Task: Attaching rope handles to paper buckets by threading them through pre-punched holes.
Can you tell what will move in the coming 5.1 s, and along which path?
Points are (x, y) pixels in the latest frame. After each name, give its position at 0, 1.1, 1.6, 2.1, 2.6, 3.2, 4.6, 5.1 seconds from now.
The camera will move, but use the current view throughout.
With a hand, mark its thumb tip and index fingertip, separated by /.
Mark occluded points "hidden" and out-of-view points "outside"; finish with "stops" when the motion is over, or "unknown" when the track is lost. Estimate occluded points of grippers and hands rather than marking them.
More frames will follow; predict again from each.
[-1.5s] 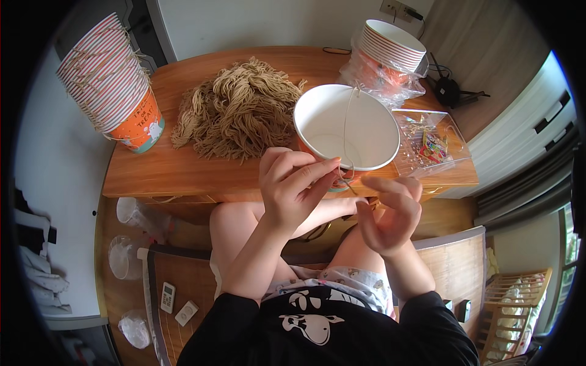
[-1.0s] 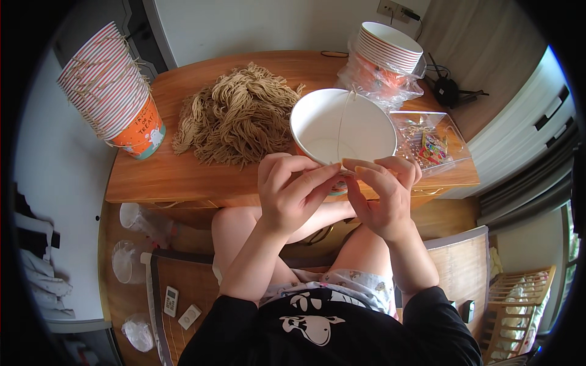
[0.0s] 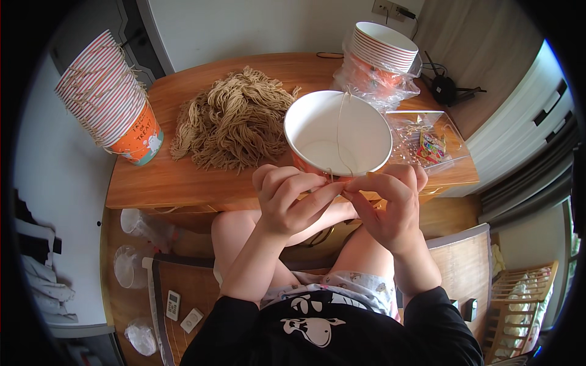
orange paper bucket: (338, 137) (338, 139) (337, 138) (286, 134) (239, 193) hidden hidden hidden
tan rope handle: (338, 146) (331, 147) (335, 138) (303, 193) (240, 286) hidden hidden hidden
left hand: (333, 186)/(338, 187) (329, 181)/(332, 180) (316, 180)/(314, 158) (261, 195)/(249, 189) (226, 254)/(194, 260) unknown
right hand: (350, 193)/(364, 173) (343, 190)/(350, 188) (339, 192)/(346, 163) (335, 221)/(355, 205) (309, 225)/(308, 207) (295, 232)/(295, 230) (303, 221)/(304, 218) (302, 218)/(303, 218)

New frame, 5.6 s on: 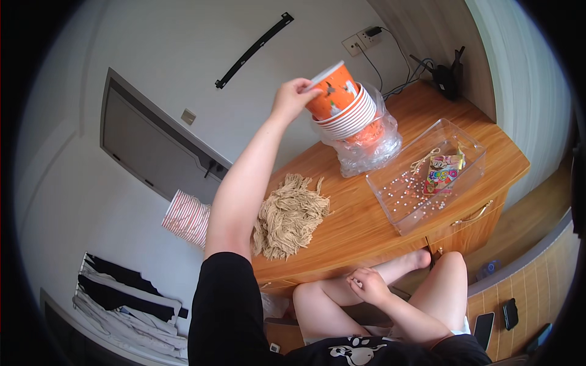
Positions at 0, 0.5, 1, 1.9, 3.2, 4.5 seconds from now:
orange paper bucket: (331, 91) (322, 196) (328, 229) stops
left hand: (319, 92)/(315, 89) (290, 225)/(291, 220) (298, 244)/(303, 227) (309, 229)/(313, 227) (288, 252)/(290, 249) (301, 232)/(302, 229)
right hand: (350, 282)/(352, 281) (365, 288)/(370, 282) (374, 271)/(390, 257) (381, 279)/(392, 267) (367, 293)/(374, 282) (374, 298)/(380, 287)

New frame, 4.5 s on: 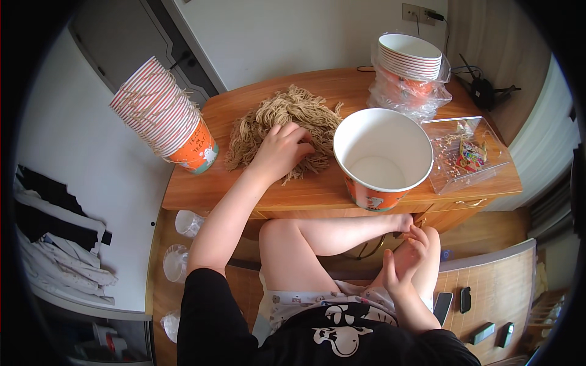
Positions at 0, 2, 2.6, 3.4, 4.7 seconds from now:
tan rope handle: hidden (345, 262) (352, 256) (347, 237) (360, 188)
left hand: (306, 153)/(308, 150) (338, 262)/(347, 268) (347, 255)/(350, 257) (336, 223)/(344, 225) (362, 195)/(353, 193)
right hand: (387, 252)/(410, 240) (353, 263)/(354, 251) (358, 260)/(353, 252) (356, 242)/(352, 228) (398, 195)/(393, 169)

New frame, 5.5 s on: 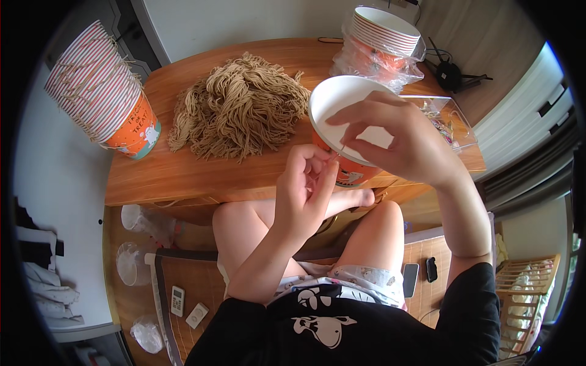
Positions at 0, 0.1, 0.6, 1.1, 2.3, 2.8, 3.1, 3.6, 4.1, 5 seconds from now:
tan rope handle: (342, 151) (345, 148) (335, 188) (350, 192) (343, 170) (337, 165) (332, 165) (336, 168) (334, 166) (333, 184)
left hand: (336, 166)/(330, 166) (332, 167)/(330, 169) (336, 167)/(347, 173) (343, 177)/(346, 171) (334, 176)/(331, 166) (334, 177)/(330, 169) (330, 177)/(327, 169) (330, 178)/(328, 169) (330, 175)/(328, 164) (333, 176)/(333, 169)
right hand: (359, 144)/(338, 123) (364, 144)/(349, 118) (335, 204)/(354, 200) (345, 211)/(366, 198) (355, 183)/(357, 172) (348, 174)/(345, 154) (347, 177)/(341, 154) (346, 177)/(348, 155) (349, 174)/(355, 159) (350, 174)/(357, 161)

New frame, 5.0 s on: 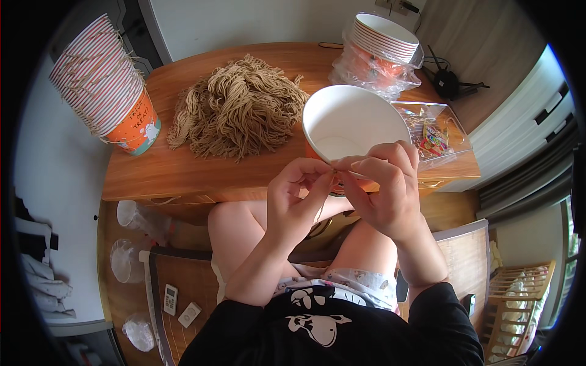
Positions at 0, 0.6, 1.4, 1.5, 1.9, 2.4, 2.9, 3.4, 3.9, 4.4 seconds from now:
tan rope handle: (329, 185) (332, 172) (336, 176) (337, 176) (333, 189) (339, 190) (342, 191) (354, 184) (346, 183) (342, 197)
left hand: (329, 177)/(329, 170) (327, 178)/(325, 171) (331, 180)/(331, 172) (332, 180)/(331, 172) (328, 174)/(332, 160) (342, 173)/(347, 163) (347, 174)/(350, 159) (351, 184)/(362, 174) (344, 183)/(349, 176) (340, 177)/(343, 175)
right hand: (345, 176)/(352, 162) (344, 183)/(353, 172) (349, 174)/(361, 154) (351, 172)/(364, 153) (354, 174)/(368, 158) (354, 190)/(362, 182) (356, 203)/(391, 190) (351, 194)/(376, 190) (345, 195)/(372, 184) (352, 212)/(378, 196)

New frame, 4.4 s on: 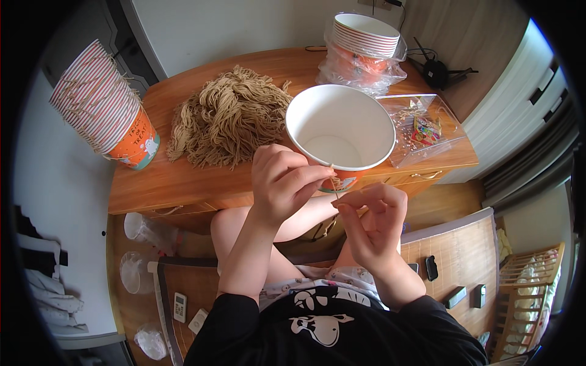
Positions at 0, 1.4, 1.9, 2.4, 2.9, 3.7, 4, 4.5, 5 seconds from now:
orange paper bucket: (340, 133) (344, 135) (369, 113) (418, 101) (423, 114) (410, 79) (401, 80) (367, 79) (318, 106)
tan rope handle: (336, 196) (328, 194) (343, 165) (451, 114) (465, 125) (459, 101) (445, 100) (397, 86) (352, 119)
right hand: (340, 208)/(362, 189) (354, 98)/(349, 88) (395, 87)/(389, 82) (422, 85)/(406, 85) (443, 89)/(415, 80) (439, 100)/(425, 94) (431, 103)/(420, 101) (424, 108)/(424, 111) (415, 111)/(416, 109)

